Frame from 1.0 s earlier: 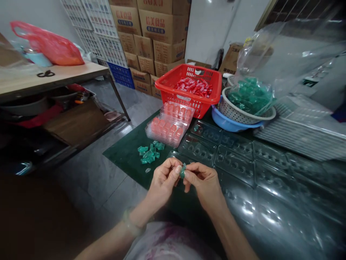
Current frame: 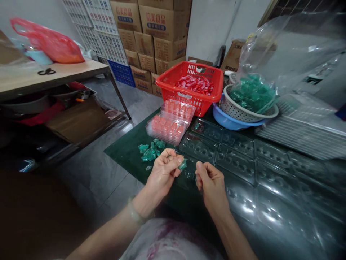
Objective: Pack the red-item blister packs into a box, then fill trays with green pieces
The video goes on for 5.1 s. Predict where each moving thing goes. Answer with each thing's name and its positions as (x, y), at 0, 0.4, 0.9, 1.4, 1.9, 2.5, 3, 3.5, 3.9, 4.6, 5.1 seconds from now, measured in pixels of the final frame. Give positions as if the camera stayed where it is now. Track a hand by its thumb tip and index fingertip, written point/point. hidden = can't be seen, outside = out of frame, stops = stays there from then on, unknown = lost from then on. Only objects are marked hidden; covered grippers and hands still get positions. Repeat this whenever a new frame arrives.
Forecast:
green translucent piece: (183, 165) (187, 163) (203, 132) (199, 127) hidden hidden (201, 128) stops
green translucent piece: hidden hidden hidden hidden (141, 148) (142, 141) (176, 151) (179, 159) (186, 162) (193, 162) (194, 157)
left hand: (185, 159)/(176, 159) (189, 155)/(180, 161) (185, 149)/(184, 149) (153, 148)/(152, 147) (137, 146)/(138, 143) (140, 145)/(141, 141) (162, 152)/(163, 151) (179, 153)/(184, 161) (187, 160)/(186, 163) (195, 156)/(188, 160) (199, 149)/(195, 151)
right hand: (196, 167)/(195, 175) (189, 169)/(186, 165) (203, 134)/(203, 133) (201, 127)/(201, 127) (202, 128)/(202, 129) (182, 135)/(180, 131) (179, 148)/(180, 150) (182, 157)/(180, 152) (188, 161)/(188, 158) (197, 167)/(193, 159) (195, 160)/(194, 158)

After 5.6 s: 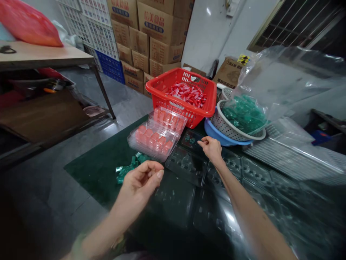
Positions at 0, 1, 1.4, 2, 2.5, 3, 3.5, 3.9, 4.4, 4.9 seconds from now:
green translucent piece: hidden hidden (140, 174) (168, 182) (211, 153) (183, 180) (188, 188) (207, 147) (204, 145) (203, 147)
green translucent piece: hidden hidden hidden (158, 189) (159, 184) (167, 182) (175, 195) (174, 178) (169, 179) (169, 177)
left hand: (163, 172)/(162, 171) (128, 173)/(127, 170) (144, 177)/(140, 172) (164, 180)/(165, 174) (165, 174)/(169, 173) (186, 182)/(182, 181) (189, 182)/(184, 191) (184, 186)/(183, 173) (175, 177)/(177, 176) (171, 175)/(175, 169)
right hand: (200, 142)/(201, 141) (187, 152)/(187, 145) (146, 175)/(144, 167) (171, 184)/(169, 179) (213, 153)/(210, 154) (186, 181)/(185, 177) (187, 190)/(186, 184) (204, 146)/(205, 144) (203, 144)/(204, 142) (204, 147)/(203, 141)

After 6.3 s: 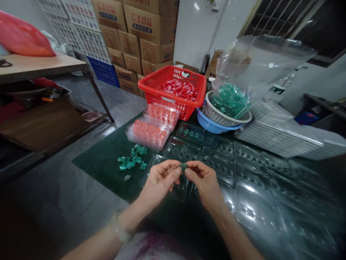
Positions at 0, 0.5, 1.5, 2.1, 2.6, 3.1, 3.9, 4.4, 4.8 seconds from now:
green translucent piece: (183, 167) (185, 169) (200, 139) stops
green translucent piece: hidden hidden (118, 162) (136, 161) (159, 186) (174, 150) (170, 148) stops
left hand: (183, 169)/(182, 168) (184, 164)/(184, 168) (124, 160)/(125, 151) (134, 158)/(137, 156) (155, 183)/(157, 178) (130, 166)/(127, 157) (127, 169)/(130, 165) (125, 160)/(125, 156) (126, 163)/(129, 157)
right hand: (185, 170)/(185, 167) (187, 174)/(186, 169) (205, 139)/(203, 134) (147, 169)/(144, 156) (162, 190)/(159, 188) (171, 148)/(172, 148) (147, 167)/(143, 159) (133, 174)/(132, 164) (135, 166)/(133, 162)

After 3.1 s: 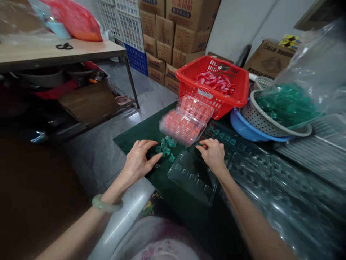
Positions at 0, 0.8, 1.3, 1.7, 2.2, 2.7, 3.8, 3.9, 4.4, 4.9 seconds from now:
green translucent piece: hidden hidden hidden (169, 153) (195, 160) (195, 164) (194, 173) (194, 172) (200, 169) (208, 176)
green translucent piece: hidden hidden (154, 152) (158, 157) (140, 142) hidden hidden hidden hidden hidden
left hand: (161, 154)/(158, 145) (158, 156)/(160, 153) (158, 148)/(158, 144) (161, 151)/(163, 146) (150, 139)/(150, 131) (195, 163)/(194, 160) (194, 172)/(195, 179) (193, 171)/(194, 177) (197, 169)/(194, 176) (211, 175)/(202, 184)
right hand: (199, 145)/(200, 145) (179, 160)/(176, 151) (165, 163)/(164, 153) (168, 156)/(166, 152) (194, 159)/(191, 159) (198, 162)/(194, 161) (197, 172)/(189, 169) (197, 173)/(189, 166) (200, 173)/(196, 163) (209, 181)/(207, 173)

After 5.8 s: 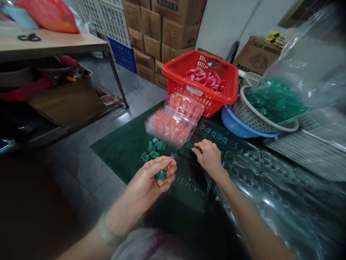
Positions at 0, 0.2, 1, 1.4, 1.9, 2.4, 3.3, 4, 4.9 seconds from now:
green translucent piece: (161, 175) (160, 171) (182, 166) (193, 164) (195, 167) (192, 173) (204, 177) (204, 151) (204, 151)
left hand: (170, 160)/(172, 163) (169, 158)/(172, 161) (178, 149)/(193, 158) (183, 147)/(197, 150) (193, 167)/(195, 165) (194, 170)/(192, 175) (199, 177)/(202, 178) (133, 147)/(134, 145) (179, 178)/(175, 173)
right hand: (195, 148)/(194, 147) (196, 149)/(196, 149) (185, 176)/(180, 168) (194, 167)/(192, 162) (197, 167)/(194, 165) (190, 177)/(191, 173) (205, 176)/(206, 170) (203, 152)/(203, 150) (177, 185)/(175, 173)

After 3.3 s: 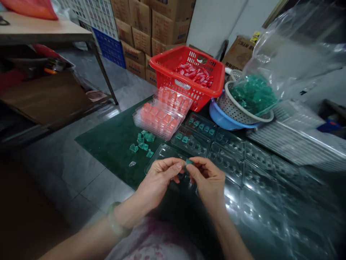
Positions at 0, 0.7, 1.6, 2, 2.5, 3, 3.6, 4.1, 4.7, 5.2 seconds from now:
green translucent piece: (188, 162) (192, 142) stops
green translucent piece: hidden hidden (157, 161) (180, 169) (186, 171) (183, 172) (190, 166) (201, 145) (196, 145) hidden
left hand: (184, 163)/(186, 164) (119, 138)/(121, 136) (164, 163)/(161, 159) (179, 163)/(181, 165) (178, 170)/(184, 168) (181, 173)/(183, 174) (188, 164)/(186, 177) (161, 150)/(161, 147) (163, 151)/(162, 149) (134, 137)/(133, 133)
right hand: (189, 162)/(191, 158) (191, 144)/(191, 142) (162, 170)/(160, 159) (184, 169)/(181, 162) (188, 172)/(186, 166) (184, 177)/(183, 168) (190, 174)/(190, 169) (202, 144)/(200, 142) (197, 146)/(195, 144) (190, 143)/(189, 142)

